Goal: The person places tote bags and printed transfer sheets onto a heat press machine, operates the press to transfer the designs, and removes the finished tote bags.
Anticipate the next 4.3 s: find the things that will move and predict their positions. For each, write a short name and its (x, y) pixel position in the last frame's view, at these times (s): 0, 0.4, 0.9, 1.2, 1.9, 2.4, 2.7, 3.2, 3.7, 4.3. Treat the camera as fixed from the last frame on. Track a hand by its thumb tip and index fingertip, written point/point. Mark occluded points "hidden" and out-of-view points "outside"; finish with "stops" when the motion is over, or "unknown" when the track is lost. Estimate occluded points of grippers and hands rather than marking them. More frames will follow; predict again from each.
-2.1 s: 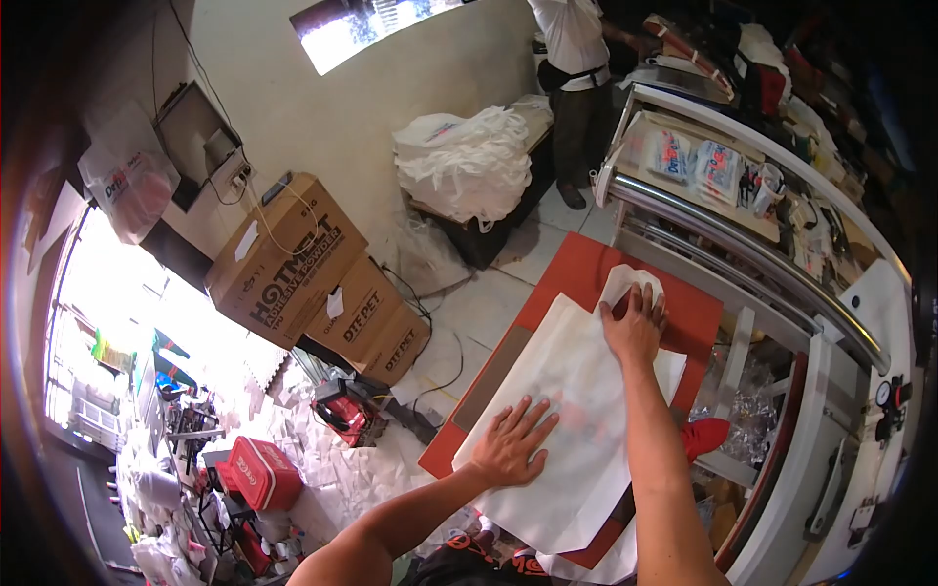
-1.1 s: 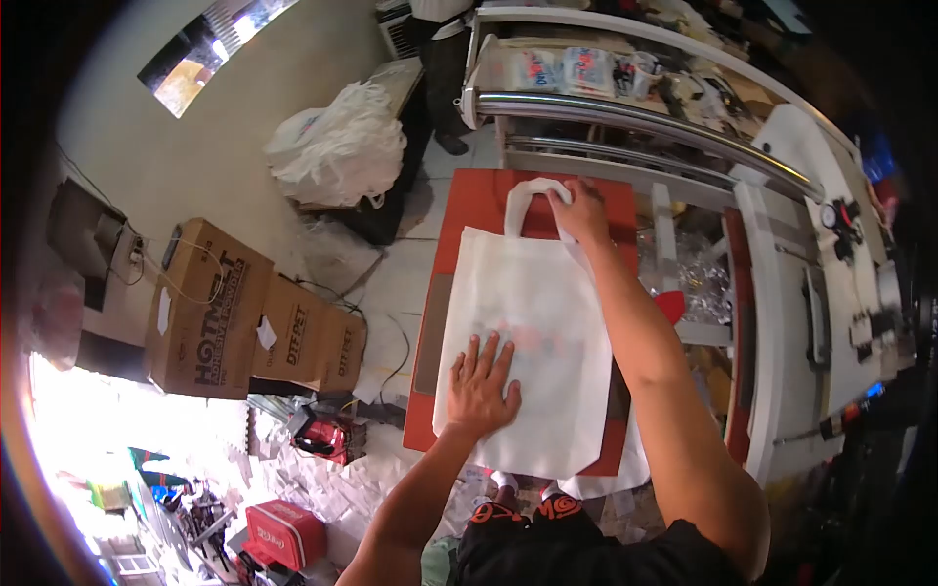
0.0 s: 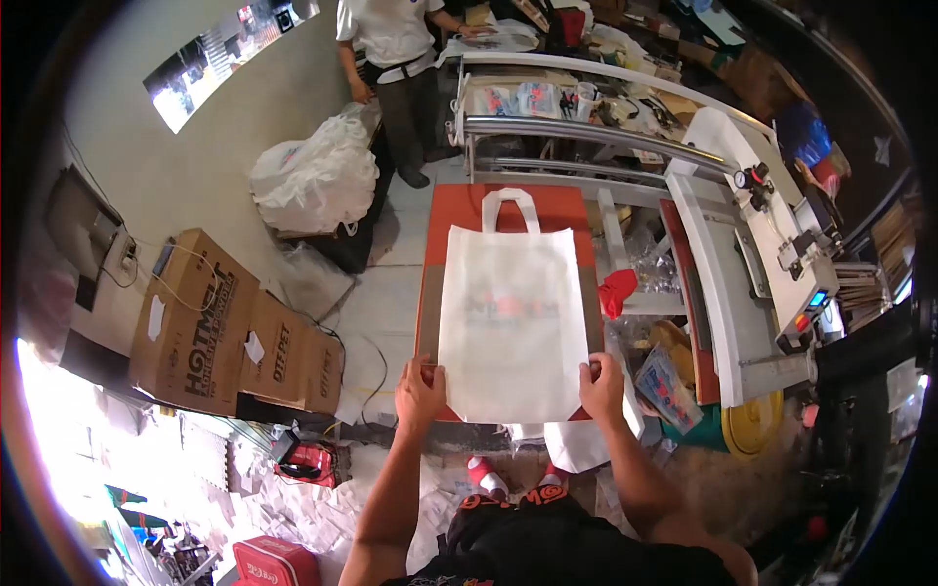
left hand: (439, 366)/(428, 355) (442, 366)/(434, 359) (472, 334)/(468, 318) (489, 326)/(484, 308) (488, 323)/(483, 299) (487, 323)/(485, 301) (491, 326)/(486, 305) (491, 328)/(484, 306) (490, 329)/(481, 308) (472, 356)/(463, 329)
right hand: (582, 365)/(592, 355) (584, 357)/(591, 351) (577, 325)/(581, 318) (542, 230)/(541, 228) (535, 203)/(527, 213) (530, 201)/(521, 213) (532, 201)/(522, 211) (519, 245)/(527, 231) (615, 389)/(613, 389) (560, 356)/(565, 335)

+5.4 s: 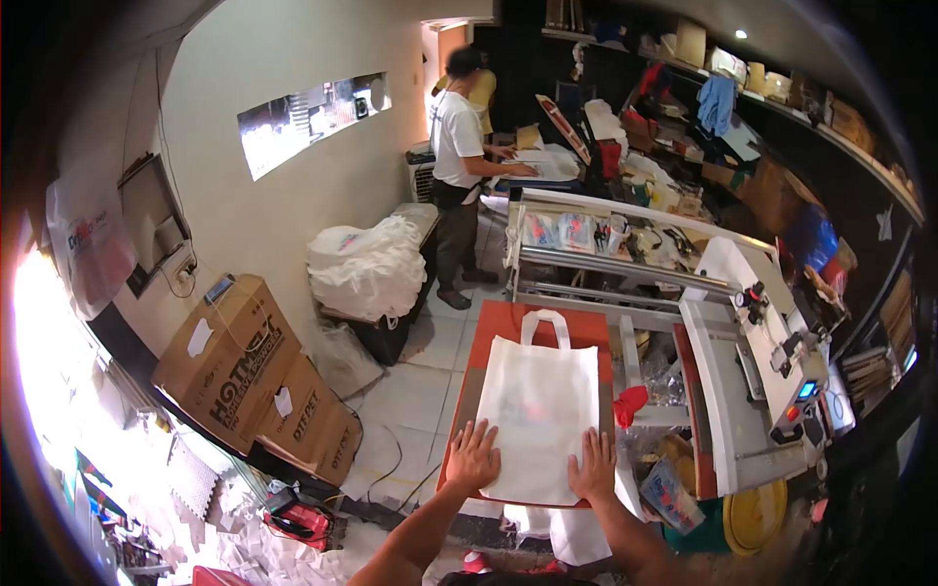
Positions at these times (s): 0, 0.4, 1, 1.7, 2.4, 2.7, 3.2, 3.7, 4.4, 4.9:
right hand: (572, 457)/(588, 431) (574, 456)/(590, 431) (575, 455)/(591, 431) (591, 455)/(600, 442) (594, 455)/(600, 454) (596, 453)/(601, 452) (596, 455)/(600, 454) (599, 453)/(605, 448) (591, 444)/(602, 424) (591, 447)/(599, 427)

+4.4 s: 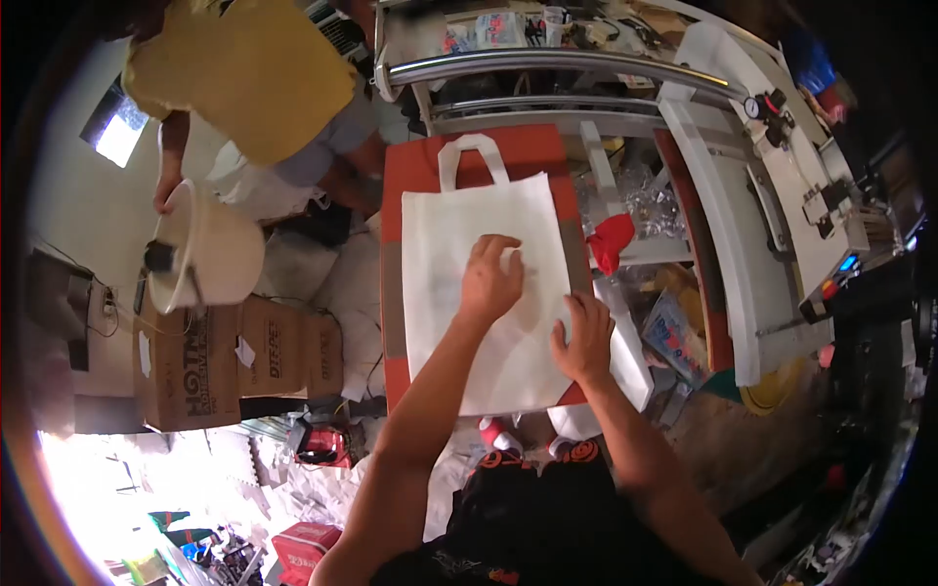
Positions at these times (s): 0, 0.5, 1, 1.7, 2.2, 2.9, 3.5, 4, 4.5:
left hand: (513, 250)/(513, 241) (550, 194)/(545, 193) (553, 196)/(544, 190) (547, 206)/(538, 198) (549, 204)/(538, 196) (548, 201)/(542, 194) (556, 197)/(545, 187) (412, 349)/(402, 325) (417, 365)/(405, 344)
right hand: (561, 322)/(570, 294) (562, 325)/(569, 296) (564, 323)/(567, 299) (564, 319)/(565, 296) (564, 318)/(564, 295) (565, 320)/(565, 294) (566, 318)/(569, 293) (574, 321)/(580, 300) (685, 389)/(688, 387)

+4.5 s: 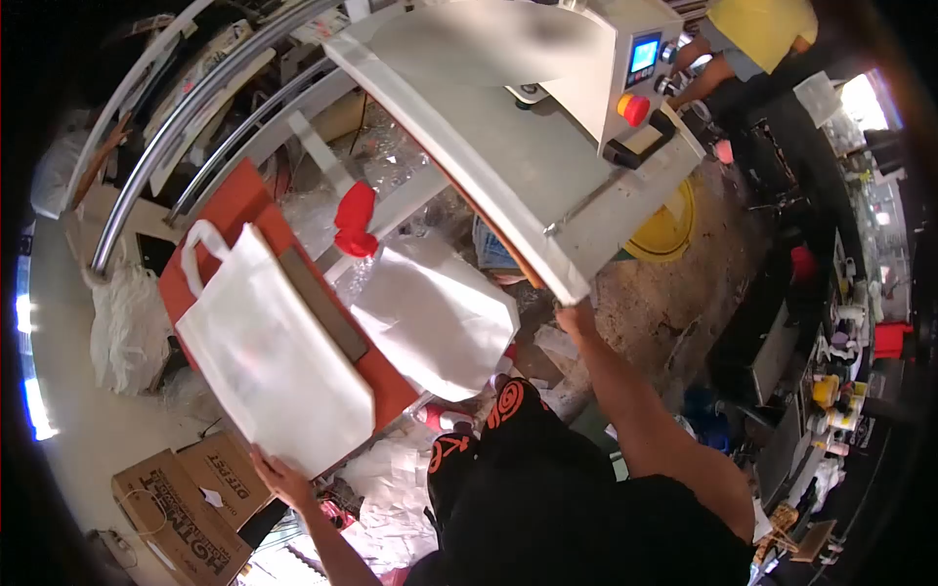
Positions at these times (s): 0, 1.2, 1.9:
left hand: (269, 454)/(254, 442) (260, 459)/(248, 451) (383, 507)/(363, 475)
right hand: (555, 295)/(559, 290) (585, 259)/(586, 253) (424, 492)/(420, 480)

